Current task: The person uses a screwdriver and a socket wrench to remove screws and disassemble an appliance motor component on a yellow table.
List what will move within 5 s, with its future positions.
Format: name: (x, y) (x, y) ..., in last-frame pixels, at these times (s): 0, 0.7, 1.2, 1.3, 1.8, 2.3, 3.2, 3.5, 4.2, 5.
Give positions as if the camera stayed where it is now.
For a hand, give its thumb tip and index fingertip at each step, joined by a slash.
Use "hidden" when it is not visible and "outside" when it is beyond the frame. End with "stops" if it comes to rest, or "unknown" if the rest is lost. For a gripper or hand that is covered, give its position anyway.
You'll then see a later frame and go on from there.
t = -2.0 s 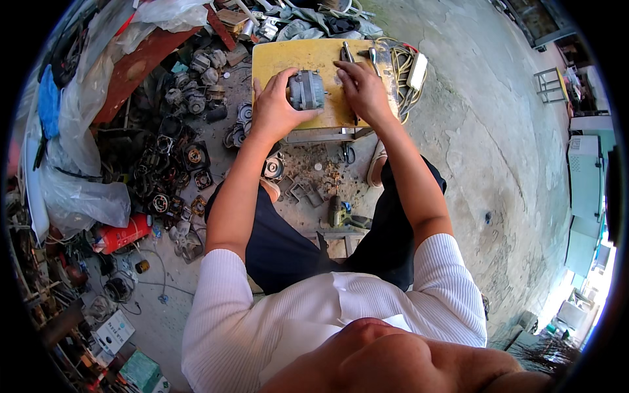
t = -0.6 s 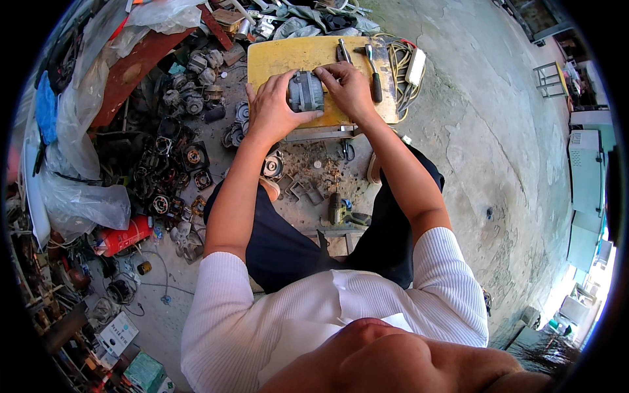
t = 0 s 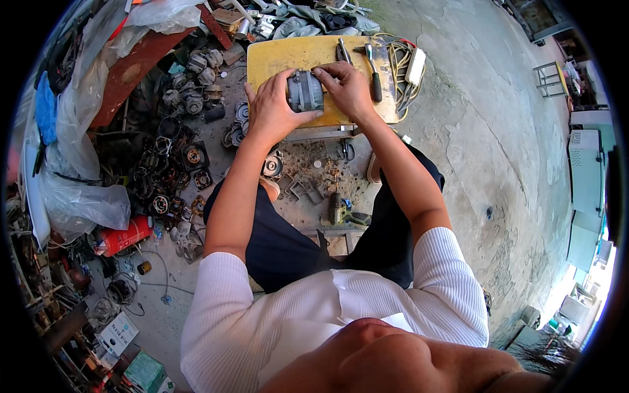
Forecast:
grey metal motor: (305, 91) (306, 91) (307, 91) (305, 92) (305, 91) (306, 93) (306, 93) (305, 94) (305, 93) (302, 104)
long thin metal bolt: hidden hidden hidden hidden hidden hidden (289, 76) (281, 70) (303, 59) (332, 46)
left hand: (317, 113)/(293, 70) (318, 113)/(292, 70) (316, 114)/(293, 71) (316, 114)/(292, 70) (313, 108)/(288, 70) (294, 72)/(292, 72) (282, 71)/(282, 75) (273, 66)/(270, 71) (311, 119)/(298, 68) (303, 107)/(288, 82)
right hand: (317, 73)/(318, 70) (318, 72)/(315, 69) (318, 73)/(316, 69) (317, 72)/(315, 67) (323, 70)/(320, 65) (335, 84)/(322, 75) (325, 83)/(322, 73) (321, 84)/(320, 77) (369, 83)/(384, 79) (372, 79)/(386, 78)

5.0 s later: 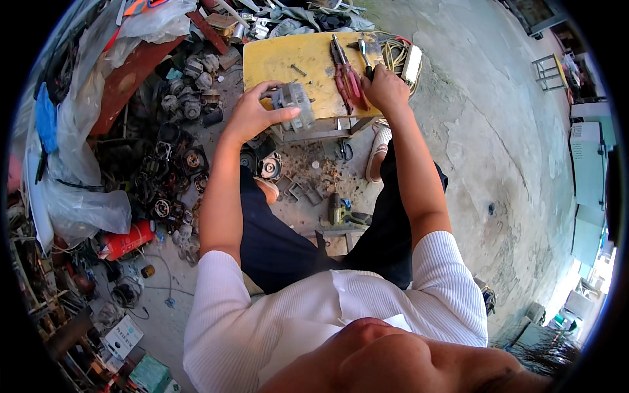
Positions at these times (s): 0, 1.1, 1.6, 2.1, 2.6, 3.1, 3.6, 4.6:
grey metal motor: (293, 106) (291, 88) (289, 83) (289, 85) (293, 96) (294, 99) (270, 83) (278, 81)
red-handled screwdriver: (348, 71) (341, 64) (373, 39) (343, 56) (344, 64) (345, 66) (330, 68) (337, 73)
left hand: (294, 109)/(279, 85) (282, 75)/(280, 73) (280, 66)/(276, 70) (281, 68)/(275, 70) (292, 85)/(283, 78) (299, 96)/(284, 78) (284, 95)/(256, 61) (273, 93)/(266, 63)
right hand: (364, 78)/(378, 76) (344, 74)/(362, 73) (390, 38)/(385, 39) (372, 43)/(370, 49) (384, 39)/(369, 55) (383, 41)/(369, 52) (367, 44)/(356, 54) (374, 61)/(369, 60)

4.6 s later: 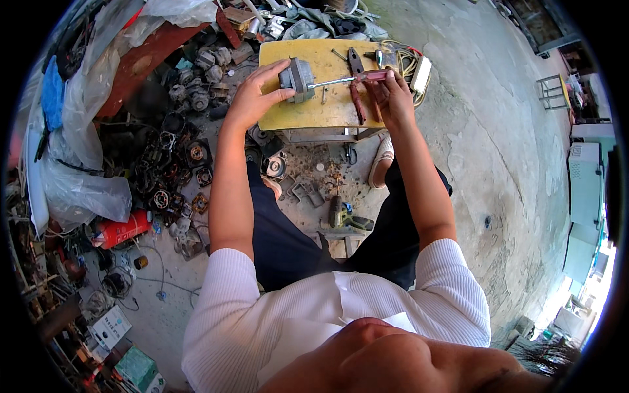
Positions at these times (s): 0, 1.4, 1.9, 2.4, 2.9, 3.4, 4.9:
left hand: (292, 91)/(287, 61) (289, 94)/(280, 66) (288, 96)/(278, 67) (290, 96)/(279, 65) (290, 93)/(279, 68) (288, 91)/(279, 67) (288, 102)/(272, 67)

